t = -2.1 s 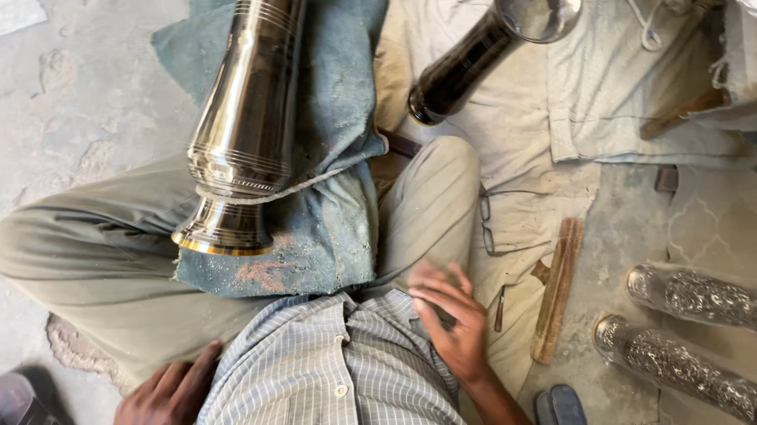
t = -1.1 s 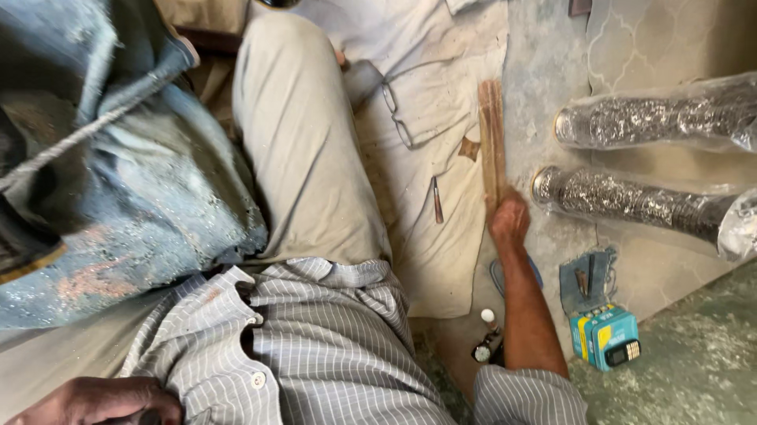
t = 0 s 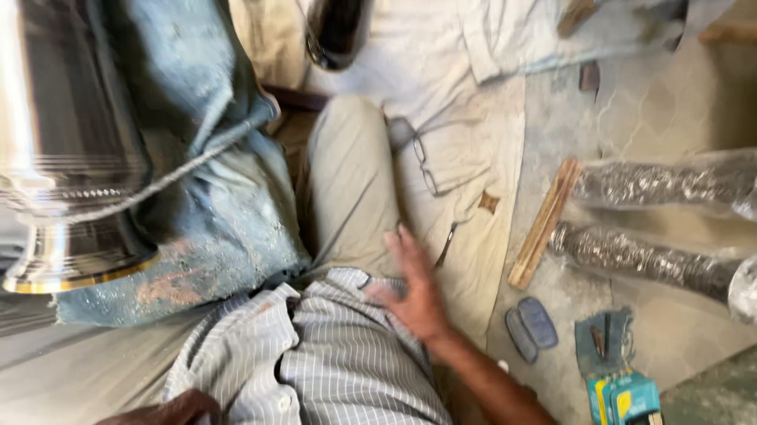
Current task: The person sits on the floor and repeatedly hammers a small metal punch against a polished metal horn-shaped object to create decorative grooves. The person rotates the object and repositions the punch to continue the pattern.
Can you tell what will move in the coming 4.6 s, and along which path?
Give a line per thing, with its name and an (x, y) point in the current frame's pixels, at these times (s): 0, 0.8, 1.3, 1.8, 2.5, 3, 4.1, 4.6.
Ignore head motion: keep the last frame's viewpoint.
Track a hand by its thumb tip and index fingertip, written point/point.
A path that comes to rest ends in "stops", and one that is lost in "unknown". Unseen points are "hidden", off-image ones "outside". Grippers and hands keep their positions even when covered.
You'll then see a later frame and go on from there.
small metal punch: hidden (169, 402) hidden hidden hidden outside (40, 329) (58, 246)
dark wooden mallet stick: (296, 99) (296, 99) (296, 99) (296, 99) (296, 99) (296, 99) (296, 99) (285, 87)
left hand: (220, 408)/(233, 394) outside (170, 346)/(153, 315) (55, 374)/(59, 367) (91, 380)/(132, 348) outside (57, 339)/(41, 309) (94, 245)/(88, 216)
right hand: (380, 275)/(398, 228) (383, 229)/(392, 202) (317, 222)/(302, 180) (325, 238)/(355, 177) (321, 229)/(343, 174) (304, 236)/(294, 214) (331, 132)/(344, 111) (299, 88)/(290, 64)

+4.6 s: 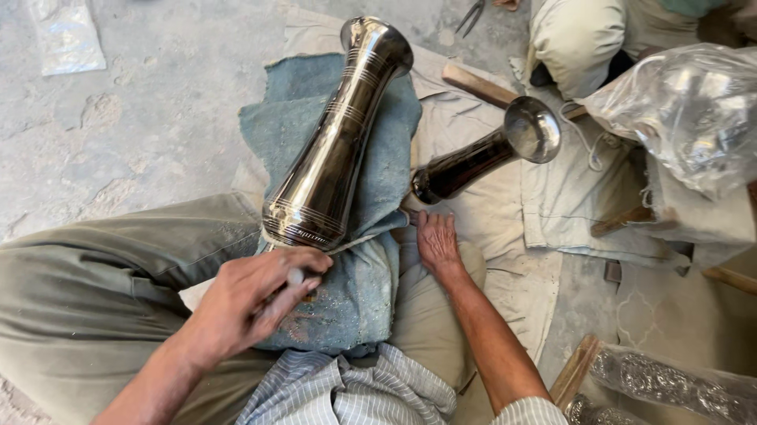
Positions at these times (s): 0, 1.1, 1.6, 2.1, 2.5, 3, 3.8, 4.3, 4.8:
small metal punch: (287, 283) (399, 322) (361, 253) (311, 162) (374, 196) (407, 217) (419, 241) (409, 243) (407, 238)
dark wooden mallet stick: (413, 217) hidden hidden (455, 277) (492, 288) (478, 267) (507, 272) (517, 298) (522, 274)
left hand: (305, 290)/(316, 271) (405, 340)/(415, 317) (377, 268)/(383, 266) (319, 195)/(323, 179) (370, 221)/(369, 200) (390, 238)/(399, 212) (372, 247)/(412, 227) (372, 244)/(403, 225) (372, 245)/(405, 223)

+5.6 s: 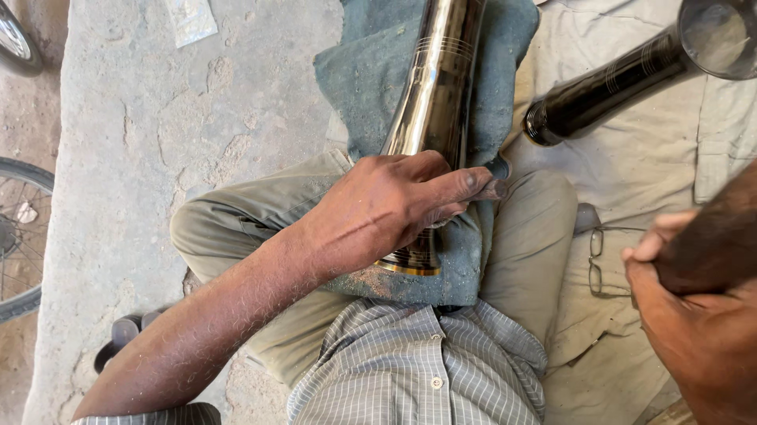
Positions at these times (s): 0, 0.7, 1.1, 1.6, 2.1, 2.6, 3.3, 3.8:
small metal punch: (490, 189) (467, 185) (453, 185) (460, 183) (443, 185) (468, 252) (451, 267) (384, 258)
dark wooden mallet stick: (716, 236) (590, 219) (589, 215) (684, 205) (616, 198) (499, 332) (507, 286) (507, 286)
left hand: (458, 214)/(487, 172) (452, 207)/(474, 166) (446, 207)/(468, 165) (438, 207)/(460, 169) (425, 205)/(444, 169) (451, 268)/(464, 245) (456, 286)/(454, 258) (415, 270)/(410, 260)
right hand: (627, 253)/(651, 229) (646, 258)/(666, 224) (644, 252)/(662, 227) (679, 259)/(689, 236) (695, 260)/(716, 234) (511, 322)/(519, 298) (519, 343)/(525, 326) (579, 420)/(638, 415)

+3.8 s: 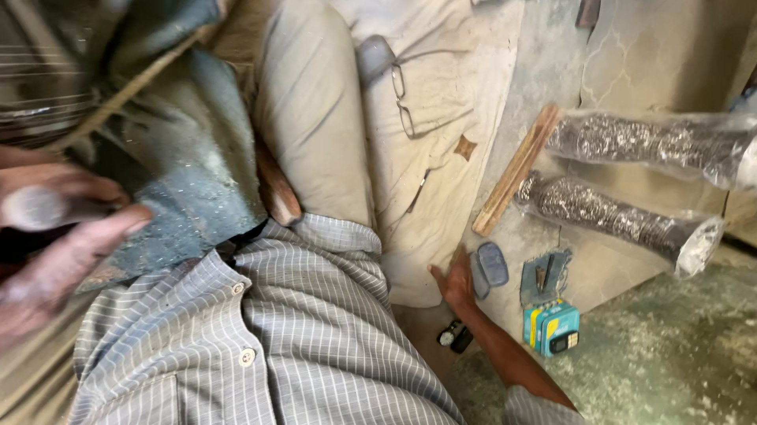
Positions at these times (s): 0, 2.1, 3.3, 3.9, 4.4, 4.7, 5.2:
small metal punch: (53, 210) hidden (122, 164) (167, 96) hidden outside outside
left hand: (135, 204)/(121, 192) (120, 230)/(91, 213) (170, 190)/(138, 161) (173, 152)/(144, 113) unknown
right hand: (420, 253)/(459, 226) (381, 230)/(379, 194) (392, 147)/(396, 123) (334, 35)/outside (350, 126)/(332, 88) (368, 142)/(363, 120) (333, 193)/(367, 121)

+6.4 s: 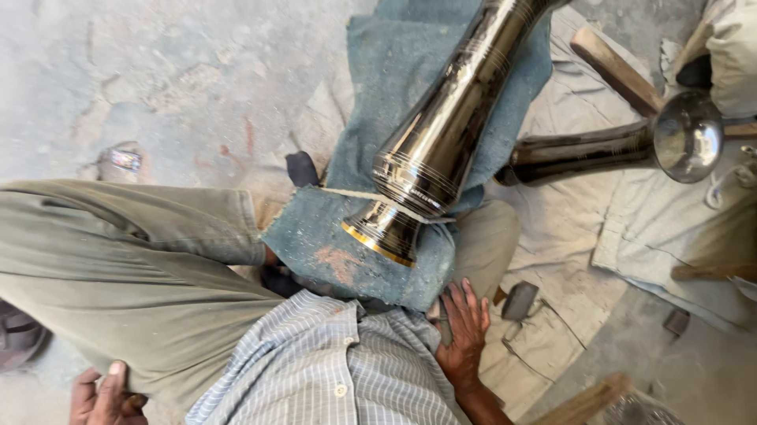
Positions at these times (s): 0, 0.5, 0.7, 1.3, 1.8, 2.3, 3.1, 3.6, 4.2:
small metal punch: hidden hidden hidden (382, 110) (478, 145) (483, 160) (469, 125) (453, 144) (456, 133)
dark wooden mallet stick: (428, 311) (428, 311) (428, 311) (510, 300) (595, 277) (628, 179) (617, 149) (666, 196) (547, 143)
polished metal vase with gold rim: (452, 112) (452, 112) (452, 112) (461, 91) (468, 78) (465, 88) stops
left hand: (119, 337)/(109, 340) (134, 351)/(121, 346) (207, 373)/(216, 322) (392, 151)/(391, 134) (455, 178)/(494, 126) (457, 181)/(493, 146) (443, 163)/(480, 118) (433, 168)/(460, 135) (426, 164)/(459, 125)
right hand: (433, 312)/(440, 285) (442, 223)/(448, 199) (423, 212)/(433, 194) (456, 309)/(476, 292) (532, 291)/(555, 277) (561, 251)/(581, 247) (556, 235)/(588, 225) (628, 316)/(612, 267) (571, 227)/(593, 216)

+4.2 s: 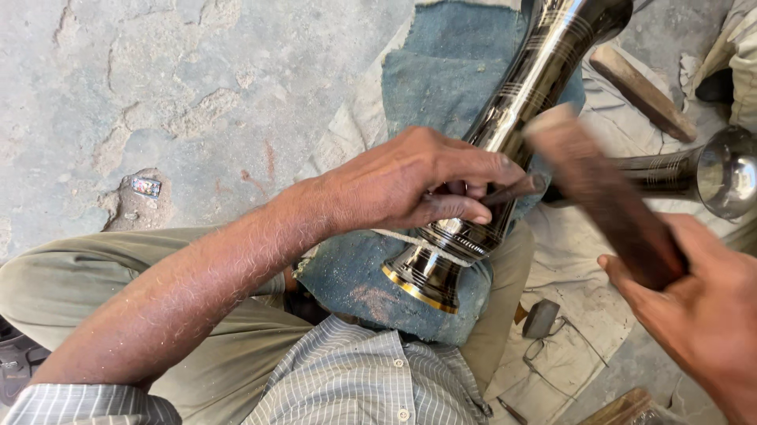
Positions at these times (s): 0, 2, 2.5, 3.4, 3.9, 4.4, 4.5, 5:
small metal punch: (515, 191) hidden hidden (560, 231) (567, 230) (561, 252) (562, 249) (561, 240)
dark wooden mallet stick: (609, 203) hidden hidden (567, 312) (636, 271) (578, 279) (645, 278) (547, 264)
left hand: (484, 222)/(516, 182) (546, 228)/(544, 205) (533, 248)/(565, 195) (547, 254)/(566, 226) (547, 254)/(568, 226) (541, 260)/(562, 237) (539, 262)/(558, 239) (547, 254)/(568, 235)

